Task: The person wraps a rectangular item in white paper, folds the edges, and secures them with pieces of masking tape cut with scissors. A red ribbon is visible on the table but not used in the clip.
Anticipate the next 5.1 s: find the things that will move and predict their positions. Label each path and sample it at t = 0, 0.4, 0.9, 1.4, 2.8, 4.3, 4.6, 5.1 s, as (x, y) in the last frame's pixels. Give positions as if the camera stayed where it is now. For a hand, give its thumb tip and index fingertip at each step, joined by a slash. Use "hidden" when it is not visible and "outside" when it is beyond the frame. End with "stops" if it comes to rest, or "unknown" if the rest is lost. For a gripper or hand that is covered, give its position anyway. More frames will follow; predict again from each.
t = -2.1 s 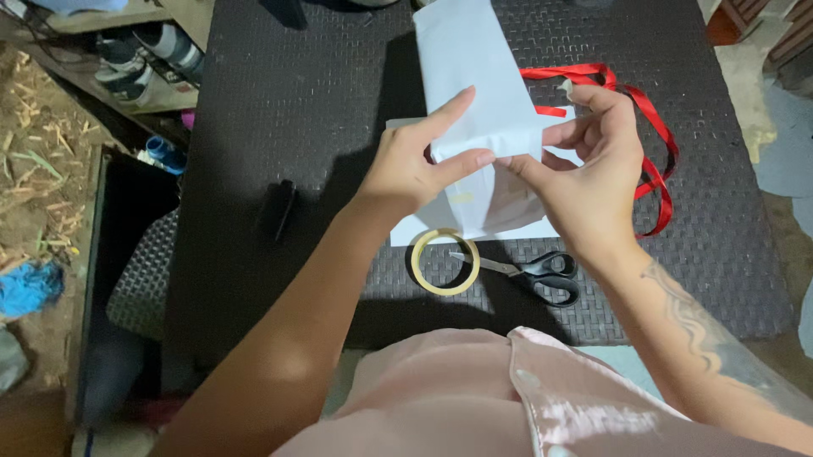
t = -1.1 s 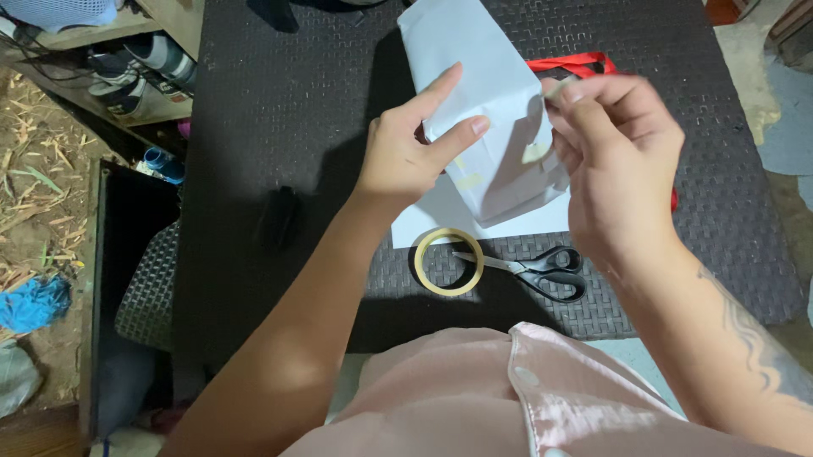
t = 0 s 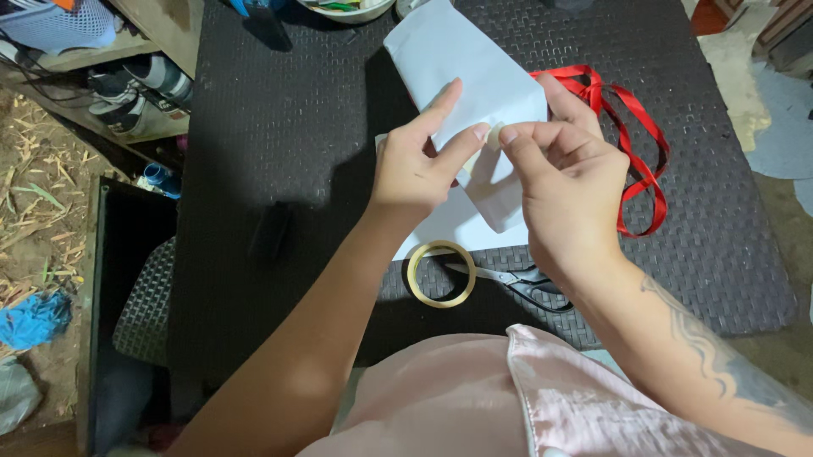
box wrapped in white paper: (473, 102) (468, 88) (467, 84) (465, 81) (470, 99) (473, 106) stops
roll of masking tape: (441, 274) (441, 274) (441, 274) (441, 274) (441, 274) (441, 274) (448, 264) (467, 232)
small piece of masking tape: (495, 136) (495, 129) (495, 132) (499, 128) (499, 186) stops
left hand: (485, 133)/(460, 79) (482, 134)/(455, 84) (482, 135)/(453, 86) (476, 140)/(455, 93) (465, 207)/(447, 192) (447, 197)/(432, 170) (455, 310)/(436, 281) (474, 271)/(466, 261)
right hand: (510, 135)/(502, 137) (508, 134)/(503, 132) (499, 139)/(509, 129) (497, 140)/(557, 114) (535, 190)/(539, 182) (528, 186)/(535, 178) (532, 242)/(530, 241) (511, 246)/(484, 199)

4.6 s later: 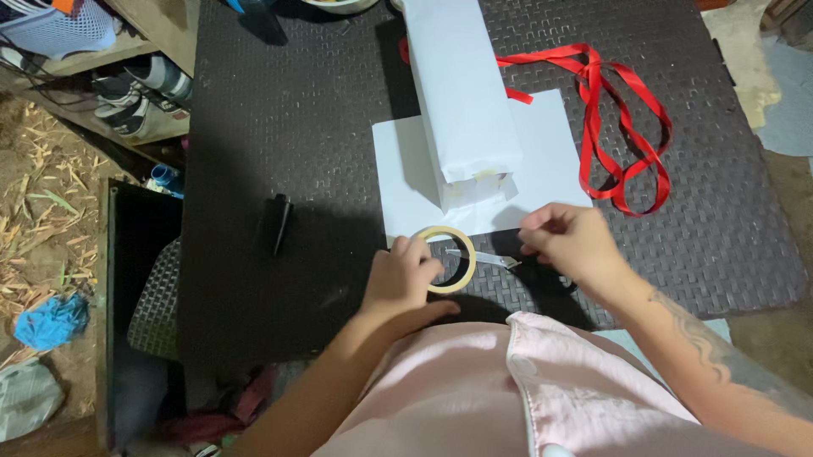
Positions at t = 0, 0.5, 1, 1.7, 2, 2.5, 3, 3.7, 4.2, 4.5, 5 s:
roll of masking tape: (442, 259) (457, 226) (459, 217) (474, 229) (476, 232) (465, 257) (467, 266) (471, 256) (464, 257) (457, 259) (471, 266)
black-handled scissors: (521, 264) (521, 264) (521, 264) (521, 264) (521, 264) (521, 264) (521, 264) (538, 273) (584, 235) (578, 228) (560, 233)
left hand: (453, 305)/(432, 277) (467, 265)/(459, 255) (471, 254)/(467, 248) (482, 280)/(478, 258) (493, 261)/(478, 241) (479, 244)/(472, 220) (472, 234)/(470, 224) (475, 240)/(470, 211) (450, 210)/(464, 213) (445, 213)/(457, 217) (458, 219)/(467, 223)
right hand: (527, 233)/(525, 231) (503, 238)/(474, 192) (496, 238)/(479, 208) (503, 217)/(492, 196) (494, 215)/(490, 213) (483, 230)/(483, 228) (520, 212)/(514, 200) (584, 298)/(560, 250) (616, 277)/(594, 229) (605, 273)/(586, 227) (585, 273)/(568, 229)

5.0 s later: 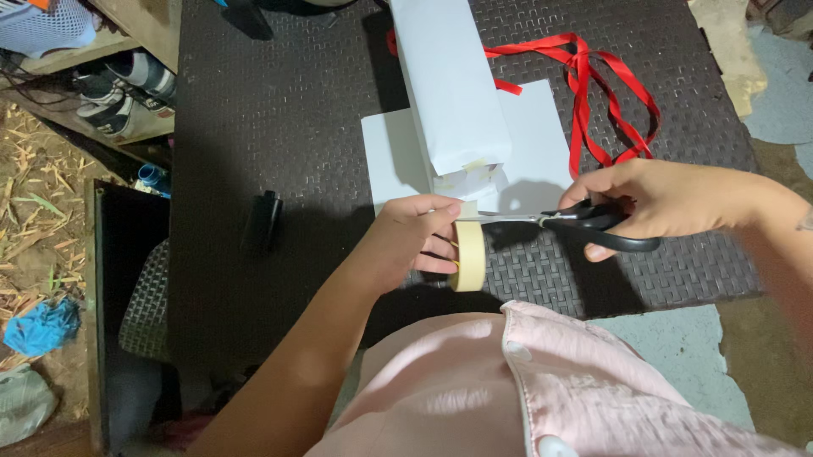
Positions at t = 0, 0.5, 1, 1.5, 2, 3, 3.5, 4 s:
roll of masking tape: (467, 255) (478, 259) (439, 254) (424, 267) stops
black-handled scissors: (556, 220) (544, 222) (528, 229) (512, 238) stops
small piece of masking tape: hidden (474, 213) (436, 209) (457, 206) (462, 200) (485, 106) (457, 168) (444, 174)
left hand: (454, 208)/(463, 213) (462, 207)/(471, 221) (446, 252)/(440, 213) (455, 218)/(454, 207) (457, 203)/(460, 198) (445, 176)/(444, 135) (445, 172)/(444, 135) (441, 160)/(450, 134)
right hand: (582, 261)/(564, 218) (566, 254)/(548, 218) (558, 248)/(553, 216) (520, 211)/(518, 198) (472, 209)/(480, 203) (463, 156)/(495, 107) (467, 181)/(464, 182) (447, 180)/(449, 183)

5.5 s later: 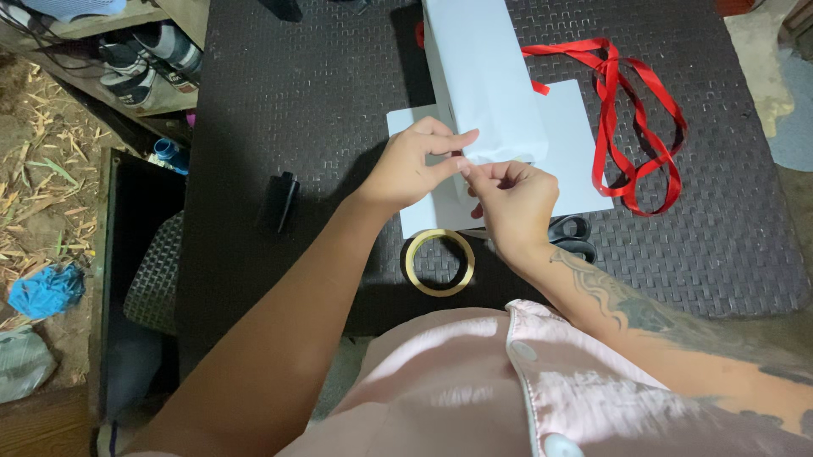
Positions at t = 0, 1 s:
right hand: (463, 162)/(472, 179) (532, 177)/(536, 198)

